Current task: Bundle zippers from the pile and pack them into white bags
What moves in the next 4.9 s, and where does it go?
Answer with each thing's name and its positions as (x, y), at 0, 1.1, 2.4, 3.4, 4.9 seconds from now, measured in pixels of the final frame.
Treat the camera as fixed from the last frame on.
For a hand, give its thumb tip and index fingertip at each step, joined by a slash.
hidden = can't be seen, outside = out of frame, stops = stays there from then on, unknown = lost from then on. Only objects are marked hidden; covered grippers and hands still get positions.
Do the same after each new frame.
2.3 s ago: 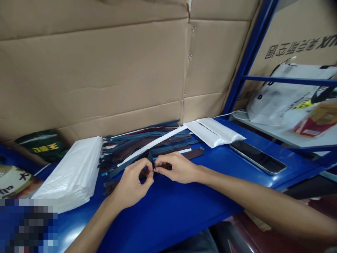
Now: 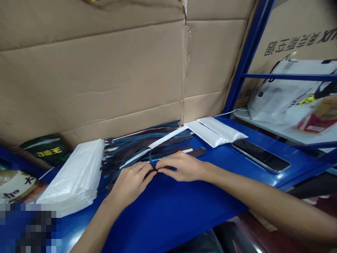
teal zipper: (150, 155) (153, 158) (157, 163) (159, 171) (159, 171)
left hand: (155, 174)/(154, 174) (153, 173)/(154, 174) (101, 189)/(100, 192) (110, 181)/(112, 180) (157, 173)/(157, 168)
right hand: (162, 172)/(156, 173) (162, 174)/(155, 174) (204, 142)/(201, 143) (190, 139)/(190, 142) (158, 176)/(156, 168)

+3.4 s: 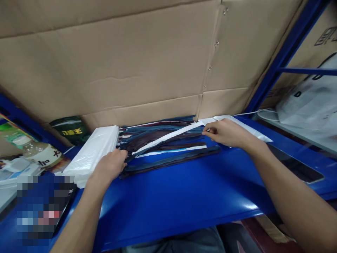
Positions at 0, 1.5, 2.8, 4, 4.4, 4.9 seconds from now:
teal zipper: (166, 144) (167, 147) (168, 146) (173, 147) (169, 159) (168, 133)
left hand: (122, 164)/(124, 163) (170, 161)/(169, 157) (169, 161)/(167, 160) (171, 162)/(168, 162) (169, 164)/(166, 166) (123, 145)/(124, 145)
right hand: (205, 134)/(205, 136) (170, 165)/(168, 156) (169, 164)/(173, 162) (173, 161)/(176, 164) (174, 159)/(175, 164) (215, 123)/(217, 125)

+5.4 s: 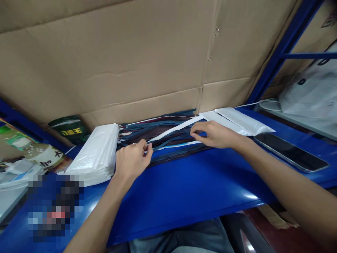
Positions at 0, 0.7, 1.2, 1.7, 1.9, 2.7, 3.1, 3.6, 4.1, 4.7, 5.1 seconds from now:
teal zipper: (171, 141) (166, 142) (170, 145) (174, 154) (173, 154) (171, 154) hidden hidden hidden hidden hidden
white zipper: (170, 131) (170, 131) (170, 131) (170, 131) (170, 131) (170, 131) (175, 129) (181, 128) (200, 135) (159, 125) (170, 133)
left hand: (149, 145)/(145, 152) (167, 157)/(166, 158) (139, 154)/(137, 161) (125, 168)/(121, 176) (131, 167)/(121, 175) (137, 151)/(140, 151) (145, 145)/(148, 146) (170, 153)/(174, 153) (170, 154)/(173, 157) (117, 132)/(116, 131) (139, 141)/(141, 133)
right hand: (194, 136)/(192, 137) (178, 157)/(171, 158) (206, 137)/(200, 138) (229, 139)/(218, 137) (222, 139)/(220, 136) (198, 137)/(200, 136) (181, 150)/(175, 143) (171, 155)/(169, 155) (173, 154)/(173, 158) (207, 117)/(205, 120) (195, 129)/(194, 132)

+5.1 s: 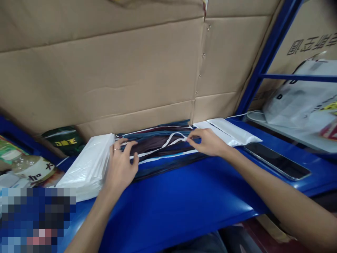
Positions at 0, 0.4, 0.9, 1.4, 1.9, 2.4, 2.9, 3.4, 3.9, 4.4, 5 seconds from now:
white zipper: (166, 143) (164, 145) (162, 150) (171, 151) (171, 165) stops
dark brown zipper: hidden hidden hidden hidden hidden (167, 149) (164, 150) (162, 166) (163, 156) (162, 154) (164, 153)
left hand: (136, 152)/(138, 144) (165, 167)/(164, 166) (156, 164)/(158, 167) (117, 162)/(113, 167) (117, 181)/(114, 186) (128, 164)/(122, 168) (127, 166)/(127, 170) (162, 165)/(160, 169) (167, 169)/(170, 167) (168, 170)/(170, 173) (168, 169)/(170, 173)
right hand: (189, 140)/(189, 142) (172, 164)/(167, 163) (175, 162)/(172, 164) (226, 143)/(221, 144) (221, 148)/(220, 149) (209, 139)/(214, 140) (197, 136)/(203, 138) (165, 172)/(164, 169) (168, 169)/(170, 170) (167, 173)/(171, 175) (172, 169)/(173, 174)

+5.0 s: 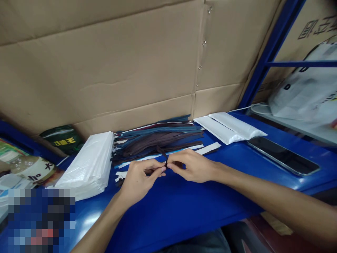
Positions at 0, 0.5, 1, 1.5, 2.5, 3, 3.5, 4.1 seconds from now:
dark brown zipper: (162, 151) (158, 136) (163, 144) (162, 157) (166, 155) (168, 158) (167, 158) hidden
left hand: (166, 168)/(168, 172) (119, 148)/(119, 148) (150, 158)/(149, 150) (161, 165)/(162, 165) unknown
right hand: (171, 167)/(172, 173) (196, 127)/(198, 131) (181, 147)/(178, 149) (172, 162)/(165, 162) (221, 140)/(214, 138) (220, 142)/(212, 139) (198, 140)/(200, 136) (174, 167)/(168, 159)

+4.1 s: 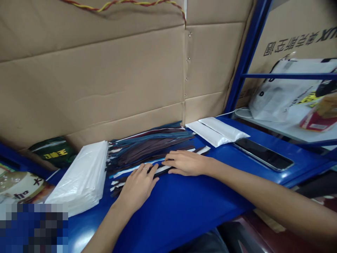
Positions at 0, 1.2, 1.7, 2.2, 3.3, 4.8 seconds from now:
bundle of zippers: (161, 169) (162, 168) (163, 170) (166, 159) (158, 155) (152, 149)
left hand: (156, 178)/(158, 165) (154, 175)/(157, 169) (161, 150)/(163, 177) (166, 146)/(165, 164) (153, 143)/(162, 147) (136, 137)/(136, 133)
right hand: (169, 173)/(163, 165) (167, 169)/(164, 167) (167, 164)/(164, 161) (173, 153)/(165, 149) (165, 159)/(160, 160) (150, 156)/(157, 161)

